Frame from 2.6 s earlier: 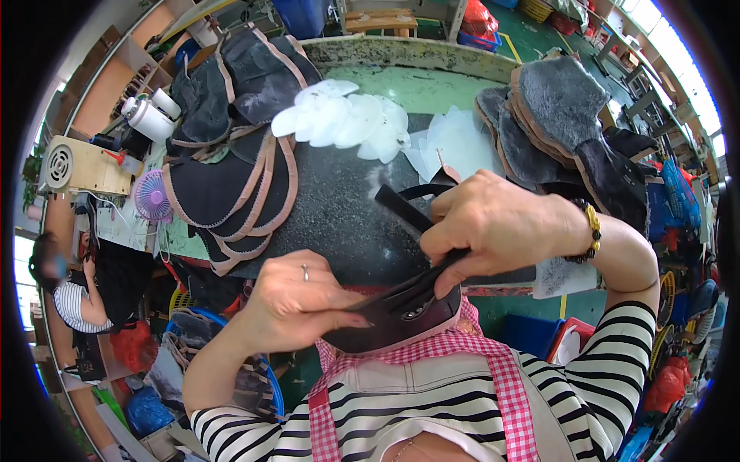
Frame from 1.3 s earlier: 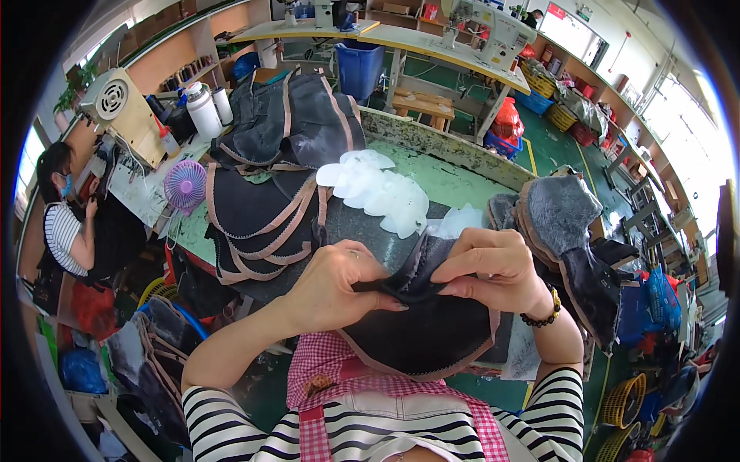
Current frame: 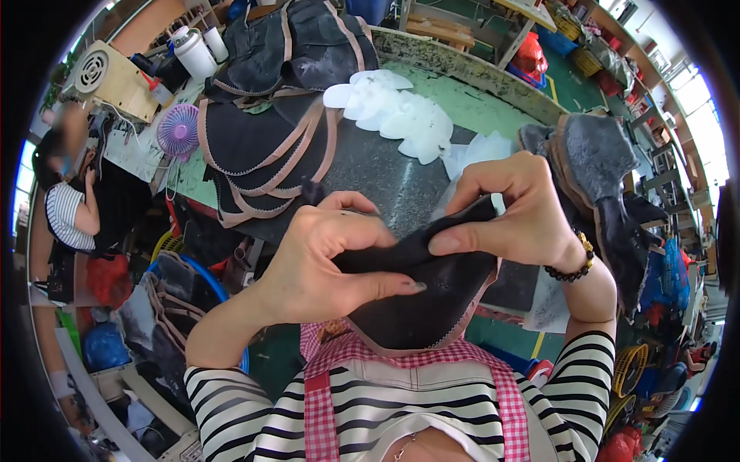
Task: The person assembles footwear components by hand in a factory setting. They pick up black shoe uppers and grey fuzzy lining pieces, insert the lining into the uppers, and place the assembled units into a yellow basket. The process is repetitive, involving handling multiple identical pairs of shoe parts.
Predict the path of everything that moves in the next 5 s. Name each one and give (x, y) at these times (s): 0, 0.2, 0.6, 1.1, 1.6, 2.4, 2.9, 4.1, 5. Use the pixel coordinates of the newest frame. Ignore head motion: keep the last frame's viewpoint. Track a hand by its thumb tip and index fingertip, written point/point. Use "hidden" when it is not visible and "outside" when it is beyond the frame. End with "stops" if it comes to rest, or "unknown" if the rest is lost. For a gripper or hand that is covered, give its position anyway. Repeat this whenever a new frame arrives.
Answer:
black shoe upper with grey fur lining: (419, 289) (423, 284) (442, 265) (443, 266) (449, 278) (423, 229) (371, 74) (400, 225) (400, 226)
left hand: (406, 298)/(387, 270) (399, 294)/(393, 263) (413, 271)/(416, 232) (417, 256)/(428, 222) (423, 282)/(436, 246) (297, 161)/(309, 167) (338, 118)/(334, 92) (367, 232)/(370, 218) (336, 210)/(322, 203)
right hand: (442, 253)/(450, 223) (483, 285)/(458, 202) (458, 231)/(484, 191) (468, 229)/(473, 208) (475, 238)/(468, 199) (493, 210)/(496, 193) (428, 177)/(433, 154) (397, 257)/(409, 210) (405, 267)/(394, 244)

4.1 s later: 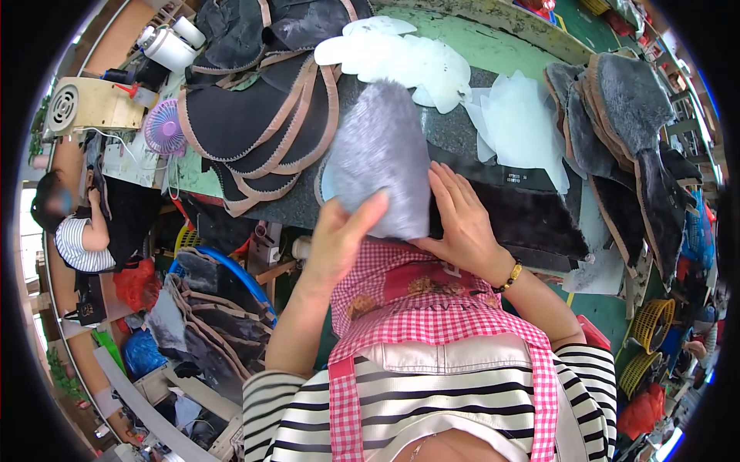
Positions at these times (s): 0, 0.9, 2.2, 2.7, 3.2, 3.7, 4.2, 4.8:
black shoe upper with grey fur lining: (422, 191) (423, 189) (417, 208) (425, 219) (409, 177) (413, 115) (486, 115) (557, 225)
left hand: (385, 206)/(387, 188) (348, 181)/(331, 174) (355, 192)/(345, 126) (368, 223)/(357, 205) (332, 195)/(328, 180) (371, 147)/(399, 95) (432, 114)/(446, 78) (475, 234)/(496, 166)
right hand: (423, 224)/(430, 172) (433, 234)/(418, 211) (431, 184)/(435, 165) (465, 195)/(464, 170) (382, 137)/(390, 129) (466, 211)/(468, 188) (537, 187)/(547, 159) (615, 177)/(610, 105)

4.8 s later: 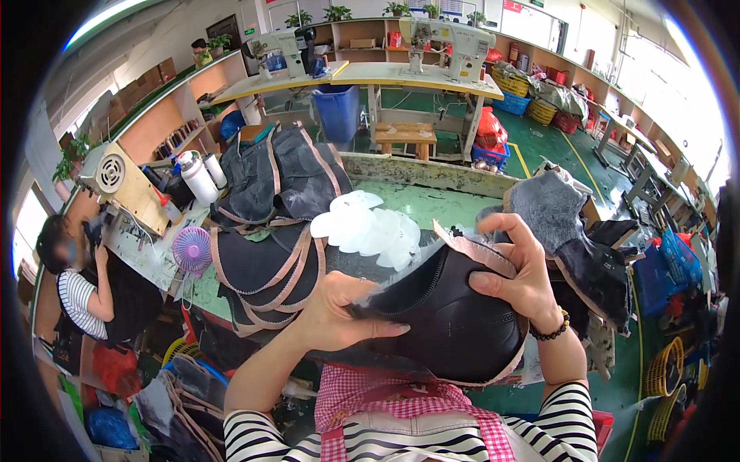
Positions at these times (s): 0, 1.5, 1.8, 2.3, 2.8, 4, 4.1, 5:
black shoe upper with grey fur lining: (445, 318) (439, 344) (440, 363) (437, 347) (436, 325) (585, 198) (560, 222) (546, 237)
left hand: (398, 331)/(405, 294) (436, 329)/(425, 317) (430, 329)/(417, 322) (393, 297)/(398, 303) (416, 268)/(408, 254) (424, 232)/(405, 203) (356, 228)/(339, 205) (277, 208)/(265, 213)
right hand: (476, 280)/(473, 239) (442, 335)/(454, 289) (432, 310)/(460, 291) (429, 304)/(428, 287) (415, 272)/(412, 275) (581, 255)/(584, 215) (564, 276)/(570, 240) (574, 264)/(581, 248)

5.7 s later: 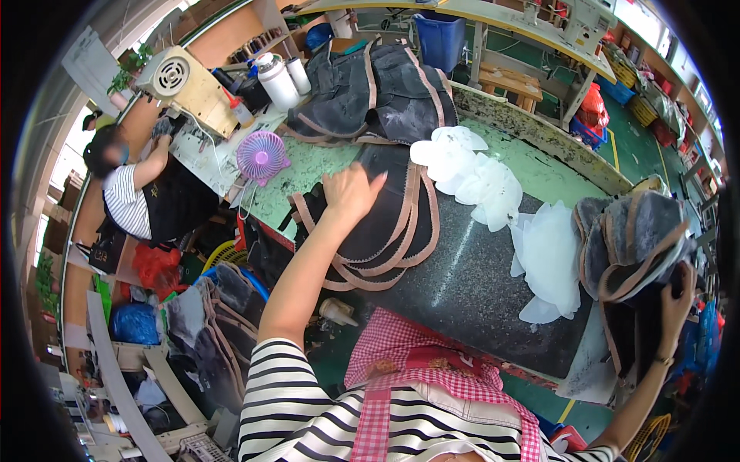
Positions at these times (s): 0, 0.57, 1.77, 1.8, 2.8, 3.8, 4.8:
black shoe upper with grey fur lining: (647, 243) (636, 251) (635, 263) (634, 262) (667, 289) (671, 300) (671, 300)
black shoe upper with tan trim: (407, 98) (421, 79) (471, 220) stops
translucent half-moon stiffener: hidden hidden hidden hidden (541, 249) (465, 254) (464, 286)
translucent half-moon stiffener: hidden hidden hidden hidden hidden (423, 253) (579, 246)
left hand: (386, 172)/(355, 173) (389, 52)/(381, 60) (549, 279)/(545, 258) (551, 275)/(545, 254) (553, 261)/(543, 250) (457, 281)/(460, 265) (438, 296)/(431, 295)
right hand: (671, 287)/(678, 263) (655, 281)/(663, 263) (629, 301)/(661, 288) (631, 302)/(663, 291) (671, 251)/(673, 245) (495, 298)/(504, 251) (487, 283)/(496, 276)

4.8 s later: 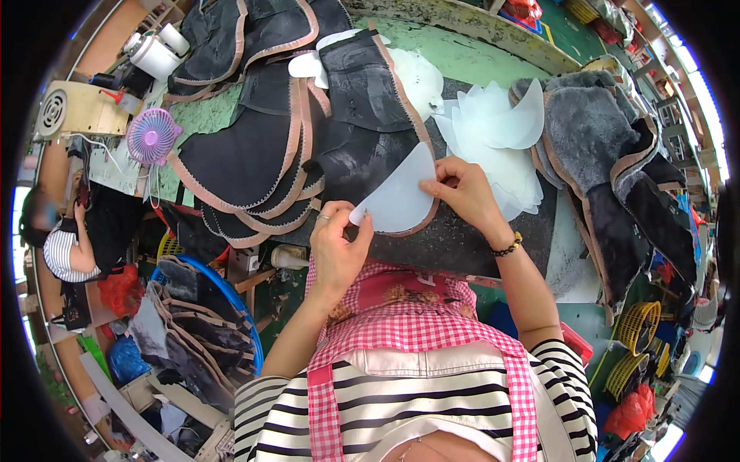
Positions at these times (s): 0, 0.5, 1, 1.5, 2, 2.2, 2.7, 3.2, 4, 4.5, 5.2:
black shoe upper with tan trim: (368, 129) (373, 126) (399, 175) (399, 175) (399, 175) (399, 175) (397, 171) (342, 137) (347, 176) (347, 176) (406, 204)
translucent half-moon stiffener: (399, 196) (367, 217) (342, 231) (342, 231) (342, 231) (342, 231) (343, 241) (253, 170) (253, 185) (253, 185) (258, 158)
small white oval stiffener: hidden hidden hidden (382, 73) (387, 84) (428, 50) (508, 90) (455, 93) (414, 196) (417, 196) hidden
left hand: (366, 218)/(358, 219) (321, 169)/(309, 160) (336, 116)/(327, 94) (339, 97)/(341, 91) (344, 93)/(346, 90) (344, 92)/(346, 89) (334, 188)/(317, 159) (403, 148)/(411, 123) (383, 205)/(376, 220) (381, 229)/(384, 216) (418, 249)/(407, 212)
right hand: (422, 188)/(431, 178) (419, 170)/(429, 162) (397, 122)/(398, 106) (367, 109)/(368, 92) (376, 78)/(390, 85) (454, 32)/(450, 44) (546, 106)/(545, 90) (502, 126)/(487, 99) (436, 219)/(427, 202) (412, 228)/(410, 215) (449, 249)/(471, 218)

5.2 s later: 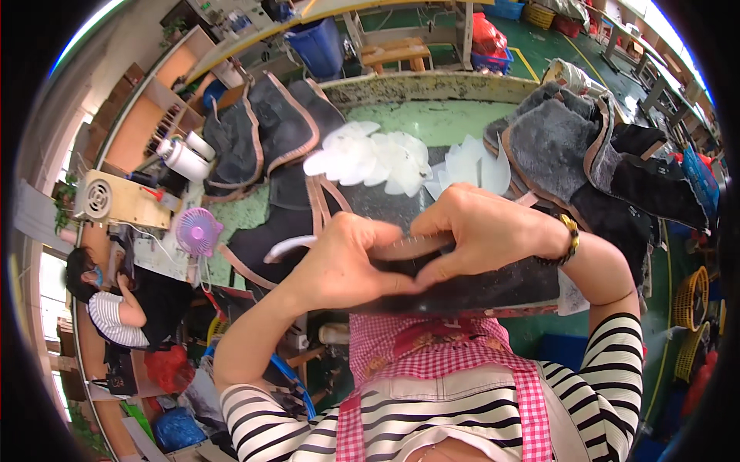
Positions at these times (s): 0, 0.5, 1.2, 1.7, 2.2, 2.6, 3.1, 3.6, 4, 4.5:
black shoe upper with tan trim: (399, 260) (421, 154) (355, 224) (324, 199) (350, 209) stops
bundle of grey fur linings: hidden hidden hidden (497, 397) (502, 384) (504, 377) (507, 415) (590, 335) (454, 274) (445, 15)
left hand: (410, 289)/(397, 265) (414, 206)/(409, 171) (269, 211)/(281, 195) (279, 220)/(257, 217) (369, 233)/(347, 201) (366, 251)/(346, 219) (416, 238)/(401, 202) (564, 386)/(578, 316) (437, 300)/(446, 223) (368, 103)/(331, 51)
right hand: (429, 283)/(444, 257) (534, 151)/(523, 122) (582, 294)/(579, 260) (526, 397)/(523, 395) (490, 372)/(495, 376) (495, 363)/(503, 373) (497, 435)/(497, 434) (547, 366)/(555, 353) (541, 233)/(565, 154) (484, 35)/(483, 23)

